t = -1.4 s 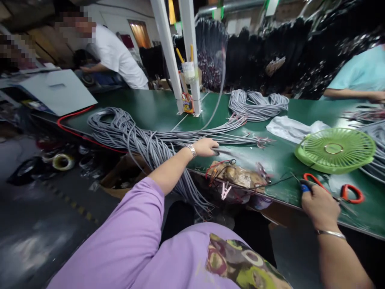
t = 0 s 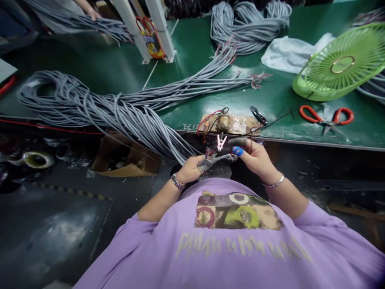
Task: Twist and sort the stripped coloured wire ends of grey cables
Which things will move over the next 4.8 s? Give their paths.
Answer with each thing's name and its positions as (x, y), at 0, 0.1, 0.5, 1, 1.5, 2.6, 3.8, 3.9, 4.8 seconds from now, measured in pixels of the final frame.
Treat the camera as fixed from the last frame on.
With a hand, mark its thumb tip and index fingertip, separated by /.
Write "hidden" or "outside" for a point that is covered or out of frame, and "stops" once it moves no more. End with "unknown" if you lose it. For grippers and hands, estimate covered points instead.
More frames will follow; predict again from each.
bunch of grey cables: (208, 162) (208, 163) (197, 168) (212, 169) (203, 168) (197, 167) (201, 169) (203, 167) (208, 159)
left hand: (213, 164)/(214, 164) (212, 163)/(211, 166) (199, 179)/(202, 172) (207, 173)/(214, 162) (208, 168)/(205, 166) (204, 171)/(198, 174) (207, 174)/(203, 173) (209, 170)/(204, 169) (217, 159)/(211, 161)
right hand: (234, 150)/(231, 146) (231, 150)/(230, 151) (236, 154)/(235, 150) (222, 158)/(228, 160) (217, 165)/(220, 168) (222, 172)/(210, 170) (234, 146)/(236, 157) (236, 143)/(234, 153) (226, 127)/(218, 142)

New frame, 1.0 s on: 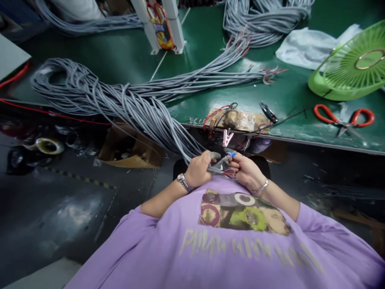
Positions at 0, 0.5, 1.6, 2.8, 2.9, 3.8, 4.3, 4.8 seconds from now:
bunch of grey cables: (215, 165) (206, 164) (200, 162) (203, 164) (206, 162) (212, 154) (212, 156) (207, 163)
left hand: (210, 169)/(218, 158) (212, 163)/(209, 161) (208, 166)/(202, 169) (211, 169)/(207, 168) (213, 165)/(207, 165) (222, 155)/(215, 157) (221, 157)/(215, 159) (215, 170)/(211, 168)
right hand: (227, 155)/(232, 157) (221, 161)/(224, 164) (226, 168)/(214, 166) (240, 143)/(241, 155) (242, 140)/(239, 150) (233, 123)/(224, 138) (236, 124)/(223, 138) (239, 131)/(229, 145)

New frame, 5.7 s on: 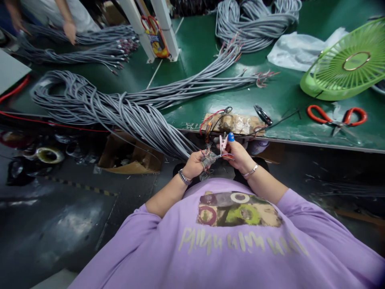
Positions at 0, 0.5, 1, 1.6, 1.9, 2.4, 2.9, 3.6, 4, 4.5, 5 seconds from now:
bunch of grey cables: (209, 159) (209, 164) (205, 164) (208, 161) (209, 161) (204, 170) (209, 167) (205, 166) (194, 160) (202, 165) (205, 163)
left hand: (216, 160)/(212, 163) (217, 167)/(213, 167) (213, 165)/(209, 167) (217, 162)/(213, 163) (217, 163)/(212, 164) (213, 173)/(209, 172) (217, 173)/(214, 167) (212, 168)/(210, 169) (201, 159)/(200, 163) (210, 167)/(206, 172) (215, 167)/(207, 164)
right hand: (229, 130)/(222, 145) (230, 130)/(221, 143) (232, 129)/(224, 144) (228, 128)/(221, 142) (229, 128)/(222, 143) (234, 135)/(221, 149) (225, 156)/(224, 159) (220, 163)/(222, 163) (215, 163)/(213, 155) (213, 162)/(216, 163) (218, 167)/(220, 165)

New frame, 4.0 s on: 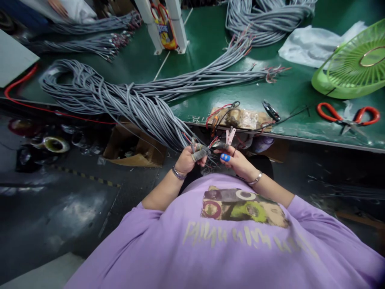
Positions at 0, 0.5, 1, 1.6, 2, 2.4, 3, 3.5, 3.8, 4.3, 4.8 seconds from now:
bunch of grey cables: (200, 153) (206, 158) (210, 157) (213, 162) (199, 154) (200, 154) (206, 163) (211, 160) (210, 161) (209, 152) (216, 147)
left hand: (207, 151)/(205, 157) (215, 159)/(211, 165) (219, 160)/(212, 158) (214, 164)/(215, 161) (205, 156)/(205, 156) (205, 155)/(204, 159) (212, 168)/(211, 168) (218, 167)/(217, 163) (217, 168)/(215, 165) (215, 156)/(213, 154) (224, 149)/(221, 148)
right hand: (220, 156)/(217, 149) (218, 155)/(220, 157) (223, 161)/(225, 160) (224, 161)/(225, 162) (228, 155)/(228, 158) (211, 159)/(207, 144) unknown

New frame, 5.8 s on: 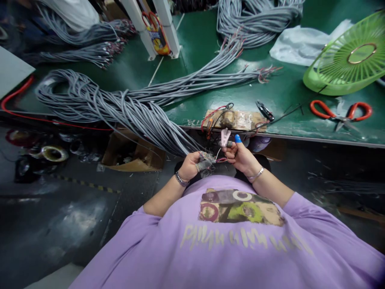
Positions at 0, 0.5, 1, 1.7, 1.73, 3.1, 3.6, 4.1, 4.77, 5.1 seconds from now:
bunch of grey cables: (205, 162) (209, 158) (210, 161) (207, 167) (207, 167) (208, 158) (212, 150) (212, 151) (209, 160) (206, 161)
left hand: (212, 165)/(211, 162) (217, 159)/(217, 158) (220, 167)/(214, 163) (213, 171)/(213, 168) (213, 173)/(214, 170) (215, 163)/(213, 158) (219, 151)/(215, 148) (221, 153)/(217, 150) (217, 165)/(214, 161) (213, 164)/(210, 160)
right hand: (236, 130)/(227, 147) (232, 142)/(227, 151) (216, 160)/(218, 156) (214, 163)/(217, 164) (213, 164)/(218, 165) (238, 132)/(232, 147) (228, 131)/(227, 143) (229, 122)/(223, 138) (238, 128)/(226, 143) (239, 131)/(230, 144)

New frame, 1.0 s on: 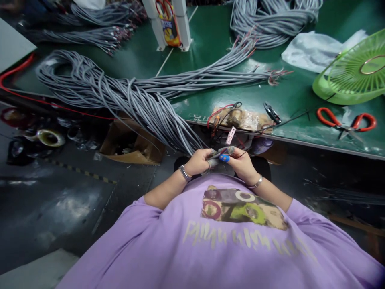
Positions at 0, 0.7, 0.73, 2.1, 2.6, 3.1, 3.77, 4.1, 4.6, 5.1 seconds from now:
bunch of grey cables: (214, 158) (210, 164) (210, 164) (212, 155) (216, 147) (216, 148) (212, 158) (209, 158) (197, 146) (189, 149)
left hand: (223, 165)/(217, 161) (216, 168)/(215, 166) (216, 170)/(216, 167) (219, 160)/(216, 155) (224, 149)/(219, 146) (226, 151)/(221, 148) (221, 163)/(217, 159) (216, 162)/(213, 157) (206, 148)/(204, 135) (198, 149)/(199, 143)
right hand: (220, 157)/(222, 154) (219, 160)/(221, 162) (217, 161)/(221, 163) (244, 132)/(236, 146) (234, 130)/(232, 142) (237, 121)/(228, 137) (244, 127)/(230, 142) (245, 131)/(234, 144) (246, 137)/(244, 147) (270, 120)/(268, 120)

